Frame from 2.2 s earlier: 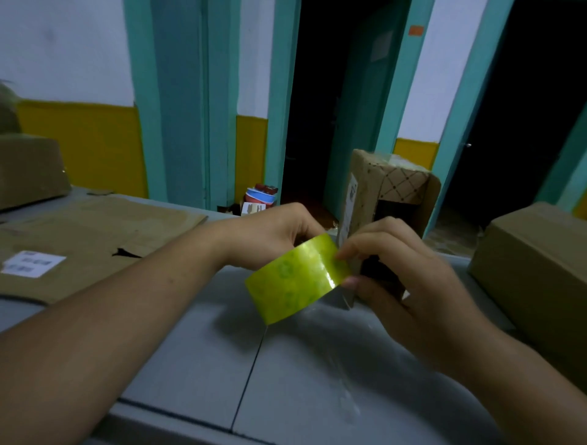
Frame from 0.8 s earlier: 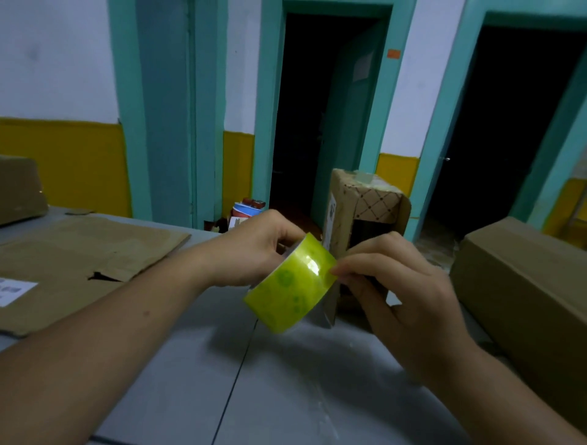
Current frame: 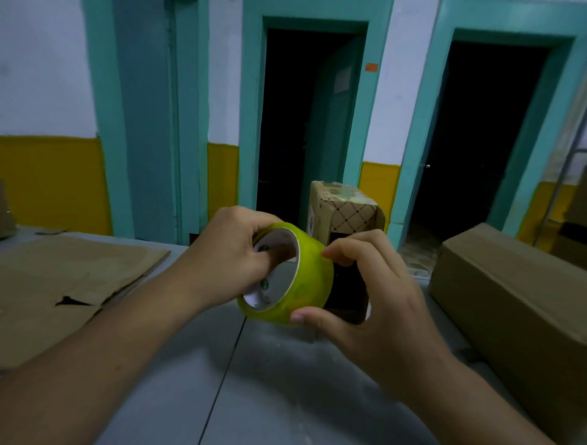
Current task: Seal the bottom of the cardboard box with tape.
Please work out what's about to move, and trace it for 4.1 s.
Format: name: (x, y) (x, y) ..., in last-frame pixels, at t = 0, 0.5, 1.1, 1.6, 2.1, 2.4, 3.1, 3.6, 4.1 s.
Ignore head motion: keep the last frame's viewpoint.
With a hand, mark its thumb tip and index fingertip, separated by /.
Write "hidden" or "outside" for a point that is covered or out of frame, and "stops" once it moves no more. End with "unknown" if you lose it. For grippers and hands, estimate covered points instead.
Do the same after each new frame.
yellow-green tape roll: (286, 273) (278, 297) (290, 290) (291, 288) (295, 306) (292, 302) (288, 291) (289, 286) (287, 286)
left hand: (297, 249)/(292, 254) (290, 268)/(311, 258) (293, 246)/(299, 214) (285, 250)/(304, 220) (298, 260)/(294, 249) (300, 253)/(283, 245) (289, 247)/(280, 241) (289, 248)/(277, 241) (281, 244)/(284, 235)
right hand: (292, 317)/(322, 250) (295, 316)/(314, 274) (295, 316)/(304, 226) unknown

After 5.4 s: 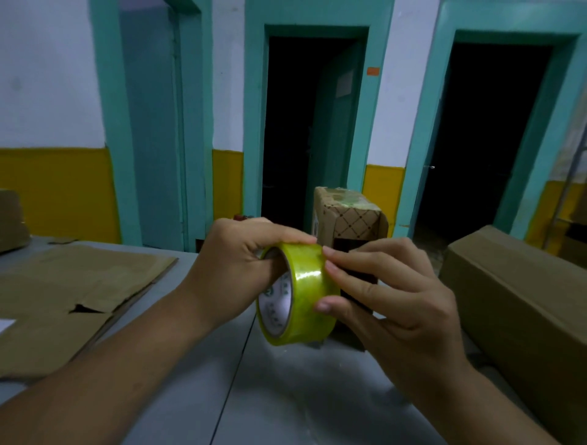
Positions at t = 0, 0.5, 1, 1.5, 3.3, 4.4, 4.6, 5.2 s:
yellow-green tape roll: (297, 294) (295, 302) (304, 309) (302, 293) (318, 316) (318, 294) (313, 308) (300, 281)
left hand: (301, 256)/(310, 231) (302, 253)/(300, 238) (321, 258)/(305, 234) (314, 250)/(295, 244) (311, 269)/(320, 248) (303, 262)/(333, 233) (310, 262)/(327, 252) (292, 241)/(294, 262)
right hand: (323, 299)/(328, 259) (290, 365)/(303, 237) (282, 379)/(308, 244) (295, 348)/(321, 252) (321, 391)/(320, 266) (349, 284)/(348, 250) (357, 273)/(345, 259) (323, 300)/(337, 262)

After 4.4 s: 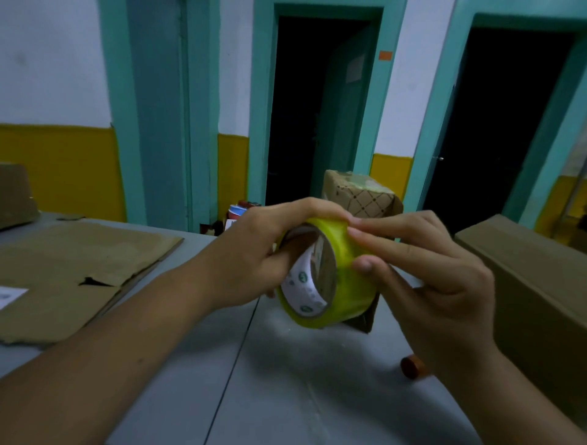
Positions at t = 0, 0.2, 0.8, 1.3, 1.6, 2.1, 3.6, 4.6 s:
yellow-green tape roll: (326, 273) (320, 286) (308, 260) (313, 272) (302, 281) (303, 289) (298, 291) (299, 273)
left hand: (311, 242)/(343, 212) (318, 241)/(336, 232) (300, 221)/(301, 242) (320, 233)/(300, 246) (311, 249)/(321, 244) (313, 244)/(308, 256) (311, 260)/(296, 268) (302, 238)/(307, 247)
right hand: (359, 262)/(358, 229) (366, 252)/(355, 238) (331, 277)/(346, 241) (323, 306)/(345, 239) (332, 286)/(337, 251) (347, 261)/(334, 253) (321, 297)/(335, 257) (345, 262)/(338, 259)

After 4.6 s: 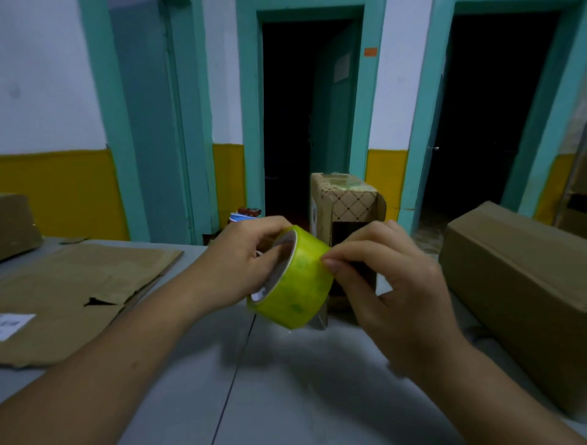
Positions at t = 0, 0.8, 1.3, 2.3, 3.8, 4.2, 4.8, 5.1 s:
yellow-green tape roll: (292, 277) (290, 270) (293, 265) (305, 264) (320, 284) (336, 275) (344, 302) (393, 280)
left hand: (293, 242)/(299, 251) (288, 242)/(285, 256) (292, 250)/(288, 261) (297, 276)/(311, 252) (337, 287)/(317, 251) (333, 301)/(332, 239) (363, 339)/(344, 249) (392, 337)/(397, 225)
right hand: (332, 263)/(327, 260) (323, 273)/(318, 272) (320, 272)/(316, 273) (288, 313)/(323, 241) (308, 325)/(358, 247) (336, 281)/(382, 229) (342, 277)/(338, 231) (381, 237)/(390, 216)

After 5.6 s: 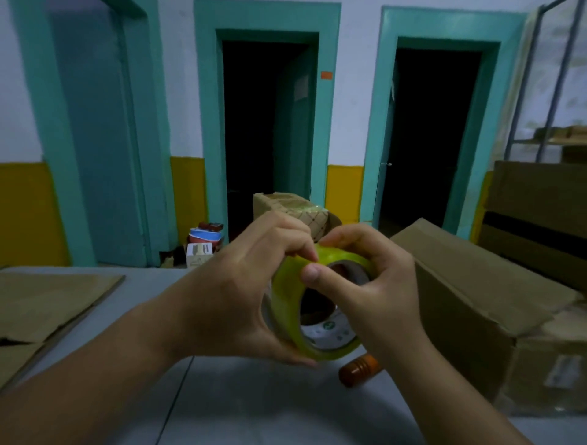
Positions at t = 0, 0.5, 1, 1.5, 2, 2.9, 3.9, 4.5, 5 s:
yellow-green tape roll: (321, 303) (328, 294) (331, 290) (329, 289) (332, 288) (330, 289) (338, 283) (336, 259) (334, 274)
left hand: (324, 349)/(318, 249) (322, 342)/(306, 251) (322, 337)/(312, 244) (327, 336)/(318, 241) (329, 334)/(315, 244) (328, 331)/(320, 246) (337, 317)/(321, 244) (341, 321)/(321, 226) (326, 310)/(308, 237)
right hand: (306, 263)/(322, 241) (326, 247)/(334, 236) (331, 244)/(339, 239) (345, 233)/(339, 240) (347, 240)/(341, 244) (346, 239)/(337, 246) (361, 230)/(349, 250) (363, 222)/(340, 225) (381, 206)/(335, 242)

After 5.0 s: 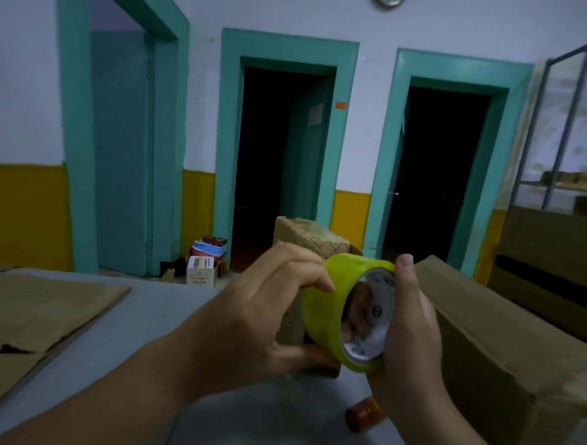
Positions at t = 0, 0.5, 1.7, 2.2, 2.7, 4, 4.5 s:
yellow-green tape roll: (351, 311) (351, 309) hidden hidden (343, 321) (296, 289) (298, 294)
left hand: (342, 349)/(328, 271) (340, 341)/(336, 263) unknown
right hand: (404, 248)/(351, 276) (402, 264)/(357, 269) unknown

